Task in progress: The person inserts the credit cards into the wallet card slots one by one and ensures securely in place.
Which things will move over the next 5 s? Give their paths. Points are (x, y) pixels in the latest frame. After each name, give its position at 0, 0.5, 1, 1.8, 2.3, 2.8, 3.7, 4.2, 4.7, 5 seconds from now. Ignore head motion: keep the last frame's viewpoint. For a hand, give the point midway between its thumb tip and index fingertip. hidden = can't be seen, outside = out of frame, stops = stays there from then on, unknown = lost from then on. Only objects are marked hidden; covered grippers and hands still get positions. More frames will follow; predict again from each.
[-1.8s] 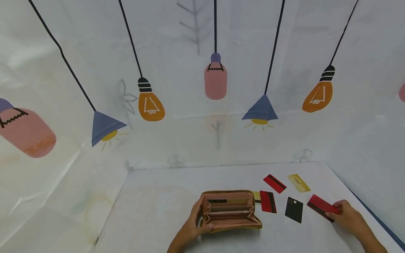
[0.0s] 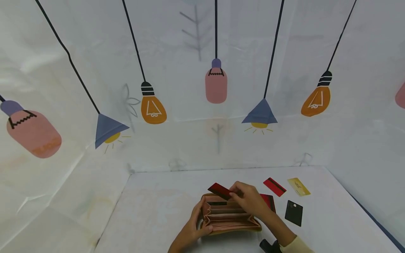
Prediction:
red card with black stripe: (221, 191) (217, 192) (218, 195) (217, 197) (215, 197) (214, 198) (213, 199) hidden hidden hidden
right hand: (230, 197) (226, 198) (226, 199) (225, 197) (222, 199) (221, 201) (217, 207) stops

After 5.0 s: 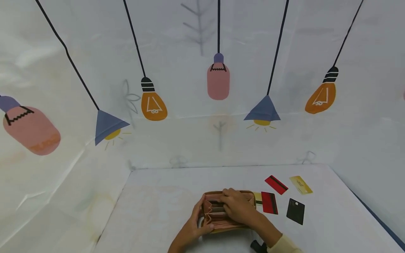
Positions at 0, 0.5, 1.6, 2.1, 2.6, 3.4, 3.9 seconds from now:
black card: (296, 211) (296, 211) (296, 212) (297, 211) (299, 212) (303, 216) (304, 219)
right hand: (221, 205) (228, 201) (294, 211) (297, 212) (302, 207) (308, 211) (314, 218)

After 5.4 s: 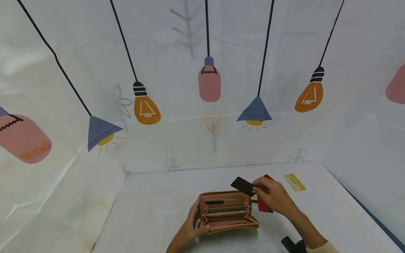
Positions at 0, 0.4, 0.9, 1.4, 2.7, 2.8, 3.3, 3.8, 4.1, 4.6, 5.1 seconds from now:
black card: (244, 186) (240, 186) (237, 186) (234, 189) (232, 191) (232, 191) (233, 191) (232, 193) (233, 193) stops
right hand: (254, 191) (250, 189) (247, 189) (244, 191) (242, 194) stops

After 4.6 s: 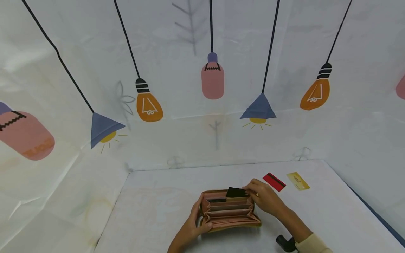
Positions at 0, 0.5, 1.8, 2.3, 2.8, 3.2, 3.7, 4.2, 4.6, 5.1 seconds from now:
right hand: (246, 194) (245, 195) (246, 201) (245, 203) (246, 205) (255, 198) (273, 197) (272, 206) (271, 206) (276, 207)

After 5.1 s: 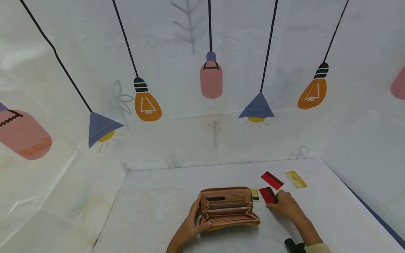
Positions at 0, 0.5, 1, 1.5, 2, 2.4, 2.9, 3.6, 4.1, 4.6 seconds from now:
red card with black stripe: (269, 197) (269, 197) (272, 197) (274, 198) (273, 198) (271, 194) (261, 193) (249, 195) (242, 199) (233, 202)
right hand: (274, 206) (277, 207) (279, 202) (283, 200) (283, 199) (280, 196) (270, 196) (256, 198) (248, 202) (239, 205)

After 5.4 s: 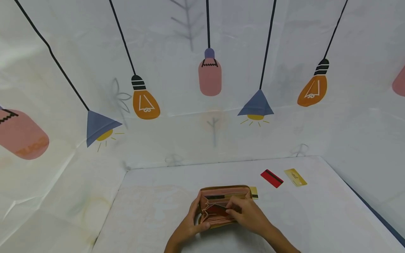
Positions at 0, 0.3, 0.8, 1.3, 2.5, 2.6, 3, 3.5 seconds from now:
red card with black stripe: (219, 211) (219, 212) (218, 214) (217, 216) (214, 219) stops
right hand: (227, 215) (227, 216) (226, 218) (226, 221) (221, 226) stops

